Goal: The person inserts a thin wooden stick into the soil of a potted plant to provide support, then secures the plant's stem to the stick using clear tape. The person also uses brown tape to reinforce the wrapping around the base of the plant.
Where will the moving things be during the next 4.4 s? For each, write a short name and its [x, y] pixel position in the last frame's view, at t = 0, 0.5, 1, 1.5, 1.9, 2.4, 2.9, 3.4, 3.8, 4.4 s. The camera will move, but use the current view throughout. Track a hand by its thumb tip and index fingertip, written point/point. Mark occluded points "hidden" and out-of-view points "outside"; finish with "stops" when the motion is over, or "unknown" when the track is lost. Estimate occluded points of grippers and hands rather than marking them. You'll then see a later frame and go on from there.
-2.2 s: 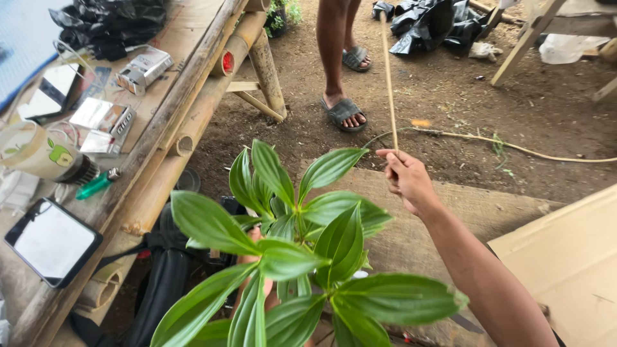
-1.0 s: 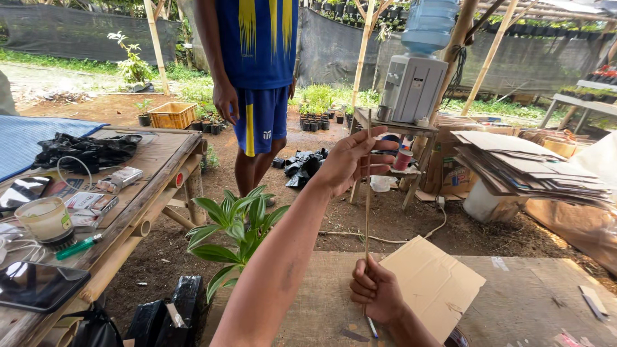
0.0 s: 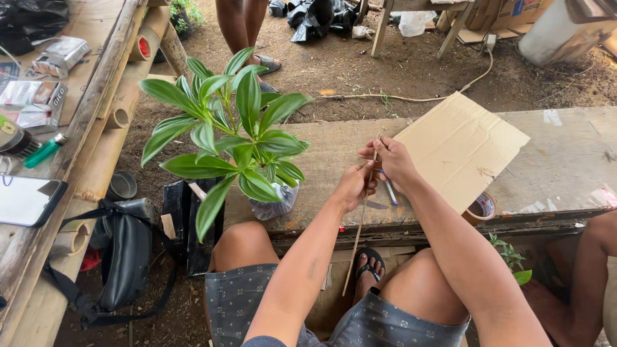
thin wooden stick: [362, 214] [356, 212] [363, 195] [356, 220] [357, 214] [382, 159] [384, 165] [360, 204] [370, 213] [358, 223]
left hand: [375, 154]/[382, 164] [381, 146]/[384, 161] [381, 142]/[390, 153] [379, 154]/[387, 163] [379, 154]/[388, 164] [382, 164]/[386, 165] [386, 170]/[391, 164] [427, 169]/[430, 168] [431, 164]/[435, 168] [411, 151]/[418, 163]
right hand: [371, 134]/[360, 141] [373, 126]/[366, 138] [372, 121]/[369, 134] [385, 122]/[369, 125] [384, 122]/[373, 129] [391, 126]/[381, 141] [390, 130]/[380, 144] [447, 165]/[446, 163] [454, 163]/[451, 162] [415, 151]/[430, 146]

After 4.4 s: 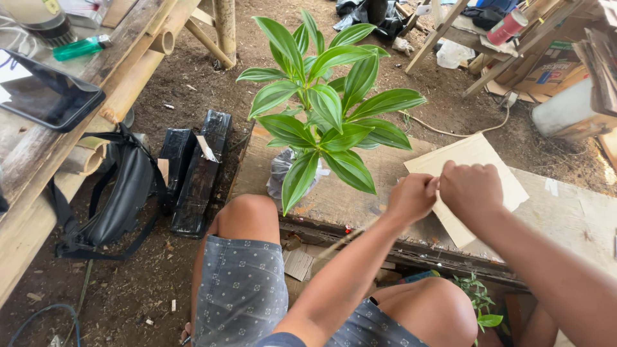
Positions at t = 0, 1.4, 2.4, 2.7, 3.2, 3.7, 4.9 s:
thin wooden stick: [364, 228] [455, 224] [357, 229] [347, 224] [368, 207] [363, 203] [386, 204]
left hand: [440, 178]/[441, 192] [455, 232]/[454, 235] [414, 170]/[422, 173] [394, 182]/[399, 177] [381, 164]/[395, 160] [394, 157]/[399, 149] [386, 160]/[382, 165]
right hand: [443, 179]/[458, 179] [484, 232]/[472, 230] [462, 259]/[451, 262] [402, 162]/[405, 139] [403, 160]/[412, 141] [351, 333]/[342, 306] [390, 193]/[390, 195]

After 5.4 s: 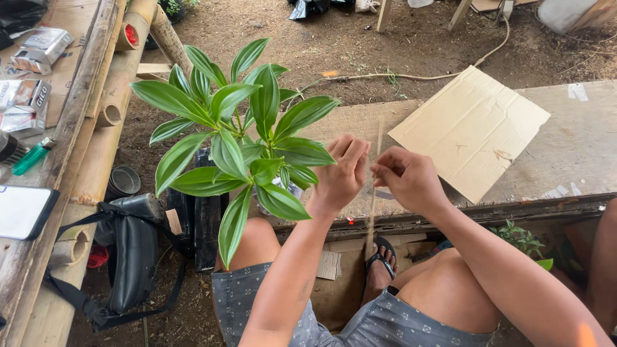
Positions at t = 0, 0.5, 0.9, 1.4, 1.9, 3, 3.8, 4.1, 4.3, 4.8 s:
thin wooden stick: [374, 188] [370, 180] [373, 169] [423, 134] [375, 168] [342, 223] [360, 188] [353, 202] [352, 205] [352, 214]
left hand: [366, 149]/[365, 148] [352, 216]/[354, 215] [358, 222]/[350, 201] [353, 273]/[342, 277] [360, 231]/[361, 225] [327, 173]/[317, 171] [355, 194]/[340, 187] [358, 167]/[357, 160] [354, 175]/[354, 165] [354, 174]/[351, 169]
right hand: [375, 167]/[379, 170] [377, 153]/[379, 156] [371, 160]/[378, 162] [428, 119]/[430, 122] [384, 162]/[375, 156] [342, 216]/[342, 210] [366, 177]/[358, 176] [359, 194]/[349, 191] [360, 198]/[351, 195] [360, 202]/[351, 199]

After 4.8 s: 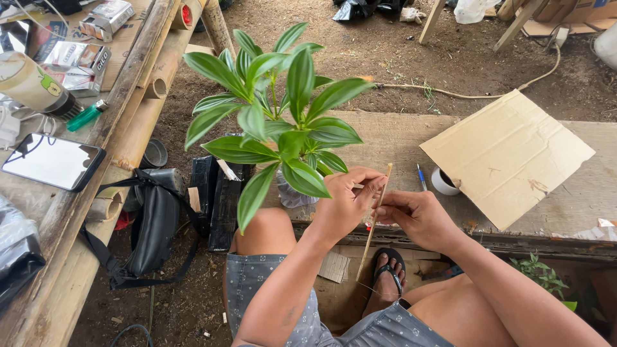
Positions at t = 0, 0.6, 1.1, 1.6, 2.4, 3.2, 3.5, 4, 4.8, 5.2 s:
thin wooden stick: [374, 220] [406, 180] [410, 175] [373, 209] [387, 197] [380, 205] [381, 203] [414, 168] [405, 115] [400, 85]
green leafy plant with plastic-wrapped base: [281, 127] [281, 127] [281, 127] [281, 127] [281, 127] [281, 127] [281, 127] [281, 127] [286, 138] [298, 129]
left hand: [384, 179]/[381, 174] [365, 208]/[368, 204] [375, 240]/[357, 240] [393, 169]/[384, 157] [381, 180]/[382, 173] [386, 164]/[391, 164] [387, 170]/[390, 165] [376, 211]/[378, 206] [305, 187]/[299, 182] [313, 172]/[308, 162]
right hand: [383, 209]/[374, 204] [414, 176]/[405, 174] [420, 167]/[408, 162] [384, 200]/[377, 198] [402, 184]/[393, 182] [391, 197]/[383, 191] [394, 195]/[386, 191] [425, 163]/[418, 160] [396, 95]/[399, 96] [416, 67]/[413, 70]

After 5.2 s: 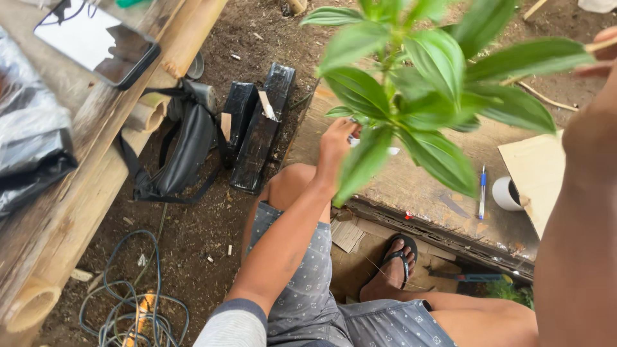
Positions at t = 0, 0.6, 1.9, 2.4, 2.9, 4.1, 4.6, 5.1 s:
thin wooden stick: [540, 69] [469, 69] [538, 63] [435, 26] [393, 16] [402, 21] [392, 27] [376, 28]
green leafy plant with plastic-wrapped base: [405, 92] [360, 79] [352, 82] [353, 84] [346, 95] [344, 112] [331, 116] [327, 113]
left hand: [373, 141]/[371, 127] [347, 139]/[339, 124] [353, 137]/[342, 124] [353, 141]/[343, 126] [348, 144]/[339, 128] stops
right hand: [580, 52]/[570, 54] [466, 65]/[470, 74] [513, 59]/[514, 53] outside [387, 10]/outside [406, 14]/outside [396, 23]/[390, 7] [395, 54]/[378, 23]

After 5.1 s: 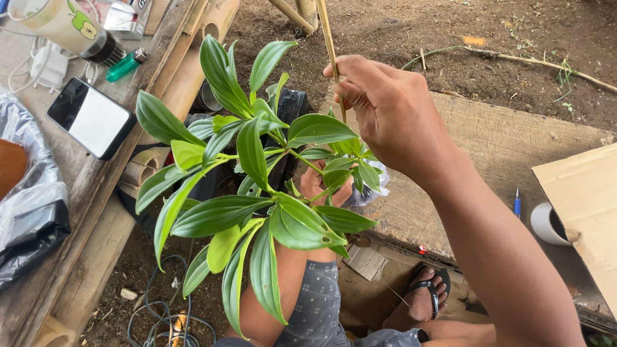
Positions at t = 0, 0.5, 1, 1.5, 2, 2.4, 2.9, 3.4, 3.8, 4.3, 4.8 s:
thin wooden stick: [335, 72] [349, 69] [350, 86] [348, 97] [358, 99] [331, 117] hidden hidden hidden [369, 74] [351, 66]
green leafy plant with plastic-wrapped base: [270, 178] [271, 177] [279, 170] [276, 179] [277, 172] [263, 185] [321, 144] [336, 139] [327, 148] [308, 153] [322, 160]
left hand: [347, 178]/[337, 157] [346, 176]/[336, 152] [335, 184]/[325, 164] [351, 176]/[342, 164] [344, 195]/[330, 164] [351, 179]/[343, 161] [358, 171]/[350, 151] [365, 162]/[358, 140] [330, 164]/[324, 141] [322, 147]/[324, 125] [328, 126]/[334, 104]
right hand: [362, 94]/[334, 68] [353, 76]/[344, 65] [349, 105]/[353, 98] [354, 112]/[355, 114] [362, 126]/[364, 114] [338, 139]/[347, 131] [364, 142]/[364, 127] [370, 146]/[367, 125] [368, 150]/[361, 124] [361, 132]/[351, 119] [347, 137]/[342, 114]

